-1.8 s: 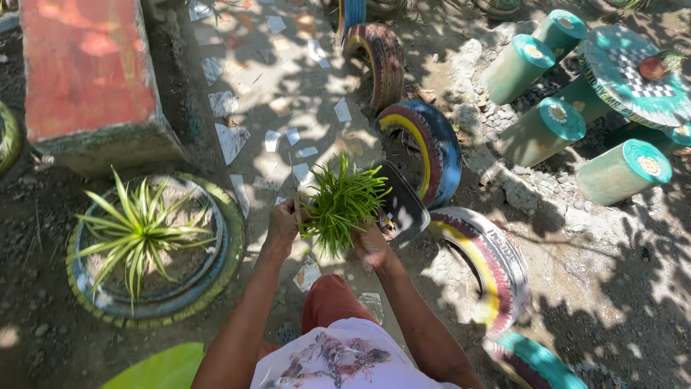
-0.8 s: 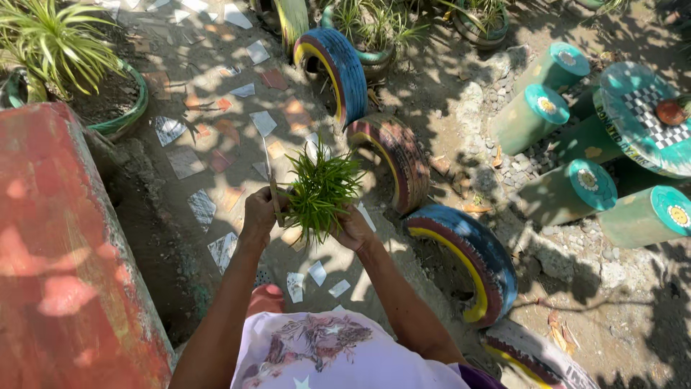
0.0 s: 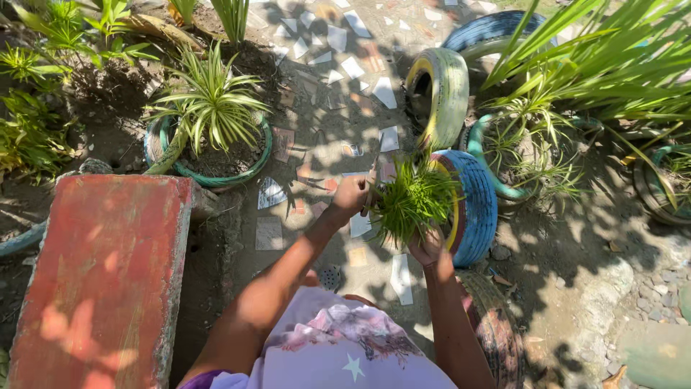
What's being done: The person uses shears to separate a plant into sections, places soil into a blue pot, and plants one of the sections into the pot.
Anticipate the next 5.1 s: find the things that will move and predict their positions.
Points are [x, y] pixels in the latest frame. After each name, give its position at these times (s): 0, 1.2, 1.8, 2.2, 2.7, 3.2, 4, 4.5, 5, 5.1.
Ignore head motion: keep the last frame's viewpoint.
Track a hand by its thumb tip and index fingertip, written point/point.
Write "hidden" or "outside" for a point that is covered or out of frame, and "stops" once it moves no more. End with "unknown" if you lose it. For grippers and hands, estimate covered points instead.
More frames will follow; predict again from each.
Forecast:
small bushy green plant: [416, 199] outside outside [271, 38] [277, 124] [278, 164] [277, 145] stops
metal shears: [374, 184] outside [275, 5] [273, 62] [297, 130] [297, 171] [289, 168] [222, 111] [232, 120] [233, 119]
left hand: [376, 198]/[373, 199] outside outside/[289, 7] [279, 52]/[278, 55] [295, 125]/[293, 127] [294, 163]/[293, 165] [289, 162]/[292, 164] [226, 106]/[225, 111] [235, 114]/[236, 118] [238, 115]/[241, 117]
right hand: [421, 217]/[411, 210] outside outside [274, 18]/[270, 27] [239, 83]/[239, 87] [203, 101]/[202, 99] [214, 108]/[212, 114] [224, 113]/[218, 119] [212, 109]/[211, 113] [205, 106]/[208, 111]

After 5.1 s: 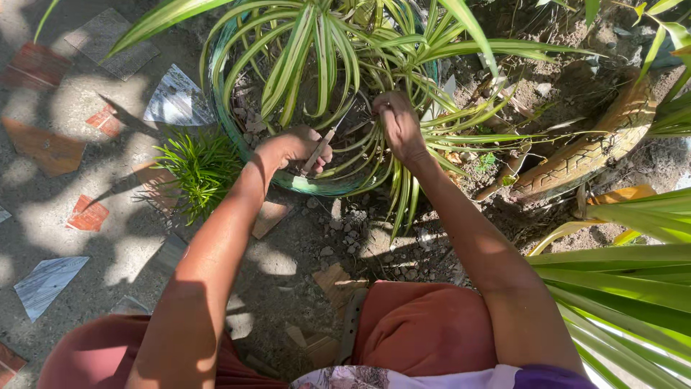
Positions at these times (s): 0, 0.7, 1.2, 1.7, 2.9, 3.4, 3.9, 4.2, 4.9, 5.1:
metal shears: [327, 137] [335, 124] [333, 124] [345, 117] [336, 118] [325, 135] [321, 144] [303, 150] [324, 203] [323, 200]
striped spider plant section: [419, 128] [428, 121] [413, 120] [425, 114] [439, 124] [437, 142] [388, 194] [360, 161] [363, 195] [362, 176]
left hand: [331, 154]/[326, 157] [341, 119]/[339, 129] [343, 129]/[336, 138] [355, 117]/[347, 127] [344, 123]/[334, 131] [330, 154]/[329, 148] [333, 138]/[335, 139] [323, 155]/[324, 148] [346, 204]/[342, 188] [338, 206]/[331, 200]
right hand: [385, 101]/[376, 107] [367, 129]/[370, 123] [370, 112]/[378, 113] [371, 112]/[380, 103] [382, 118]/[382, 115] [374, 138]/[382, 120] [346, 157]/[342, 133] [345, 209]/[339, 195] [358, 173]/[361, 153] [361, 149]/[350, 129]

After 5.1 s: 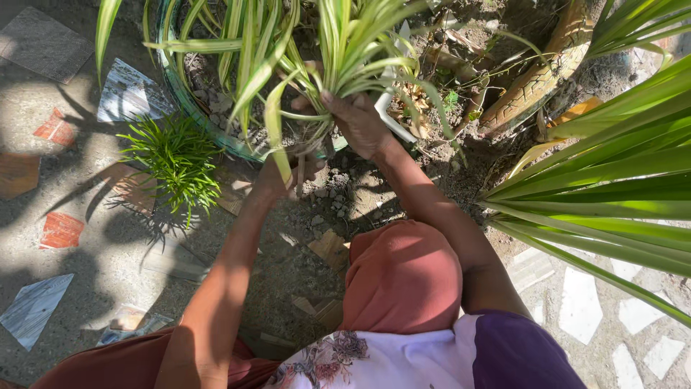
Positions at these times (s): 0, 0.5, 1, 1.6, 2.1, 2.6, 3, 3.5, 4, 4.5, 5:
small bushy green plant: [175, 159] [175, 159] [175, 159] [175, 159] [202, 173] [171, 175] [120, 160] outside outside outside outside
metal shears: [302, 164] [294, 167] [240, 187] hidden hidden hidden hidden hidden hidden outside outside
striped spider plant section: [337, 86] [321, 107] [227, 113] [201, 53] [194, 51] outside outside hidden hidden hidden outside
left hand: [318, 167]/[310, 165] [295, 177]/[299, 165] [248, 178]/[262, 164] [104, 205]/[110, 210] [197, 188]/[189, 178] [170, 200]/[172, 196] [147, 218]/[157, 213] [397, 150]/[404, 126] outside outside outside
right hand: [329, 94]/[315, 78] [320, 115]/[312, 122] [233, 144]/[210, 154] [180, 69]/[182, 52] [192, 66]/[179, 61] outside outside unknown

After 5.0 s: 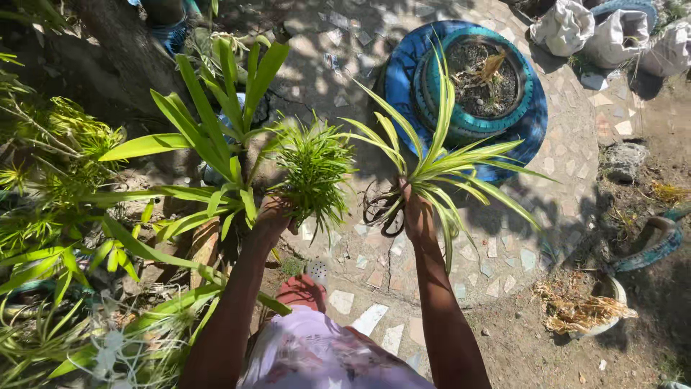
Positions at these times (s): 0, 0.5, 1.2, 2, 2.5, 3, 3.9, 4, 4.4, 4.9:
small bushy green plant: [311, 168] outside outside outside outside outside outside outside outside outside
metal shears: [387, 207] [408, 44] outside outside hidden hidden outside outside outside outside
striped spider plant section: [421, 173] [439, 10] outside outside outside outside outside outside outside outside
left hand: [291, 208]/[297, 208] [334, 31]/[335, 38] outside outside outside outside outside outside outside outside
right hand: [412, 184]/[404, 179] [430, 29]/[421, 31] outside outside outside outside outside outside outside outside

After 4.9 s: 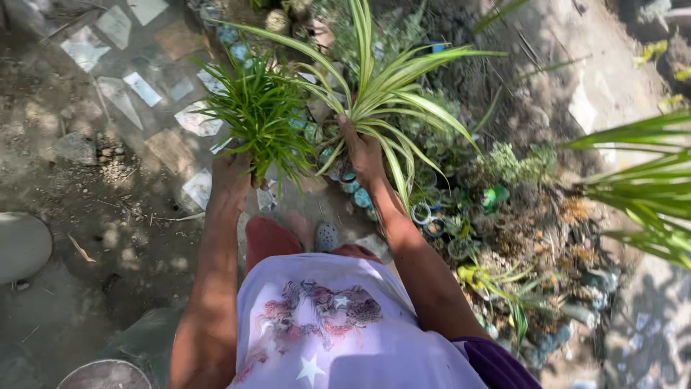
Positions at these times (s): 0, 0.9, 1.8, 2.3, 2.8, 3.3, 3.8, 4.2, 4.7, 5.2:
small bushy green plant: [255, 111] outside outside outside outside outside outside outside outside outside
metal shears: [337, 164] outside outside outside outside outside outside outside outside outside
striped spider plant section: [362, 108] outside outside outside outside outside outside outside outside outside
left hand: [250, 143]/[257, 145] outside outside outside outside outside outside outside outside outside
right hand: [346, 122]/[349, 106] outside outside outside outside outside outside outside outside outside

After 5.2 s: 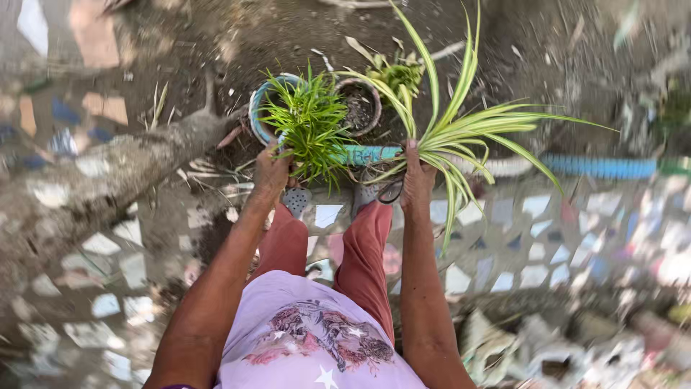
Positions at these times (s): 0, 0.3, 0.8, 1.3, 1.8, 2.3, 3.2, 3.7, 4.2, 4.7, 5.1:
small bushy green plant: [308, 128] [269, 141] [237, 189] [200, 197] [209, 184] [220, 170] [221, 181] stops
metal shears: [389, 186] [364, 146] [312, 143] [263, 154] [255, 166] [249, 175] [252, 161] [278, 178] [277, 184] stops
striped spider plant section: [429, 140] [377, 87] [307, 100] [254, 124] [242, 133] [242, 139] [261, 108] [266, 104] [265, 117] [257, 133] [250, 135]
left hand: [290, 149]/[293, 151] [271, 165]/[275, 163] [250, 197]/[249, 195] [210, 204]/[210, 200] [216, 196]/[218, 191] [214, 187]/[218, 176] [252, 155]/[250, 143] [277, 176]/[271, 178] [276, 133]/[262, 123] [264, 146]/[262, 145] [263, 155]/[263, 157]
right hand: [412, 144]/[410, 142] [364, 99]/[361, 101] [301, 112]/[304, 115] [250, 134]/[251, 134] [240, 141]/[240, 144] [240, 149]/[238, 149] [256, 117]/[251, 114] [268, 112]/[256, 103] [268, 123]/[256, 116] [259, 134]/[249, 133] [237, 121]/[236, 126]

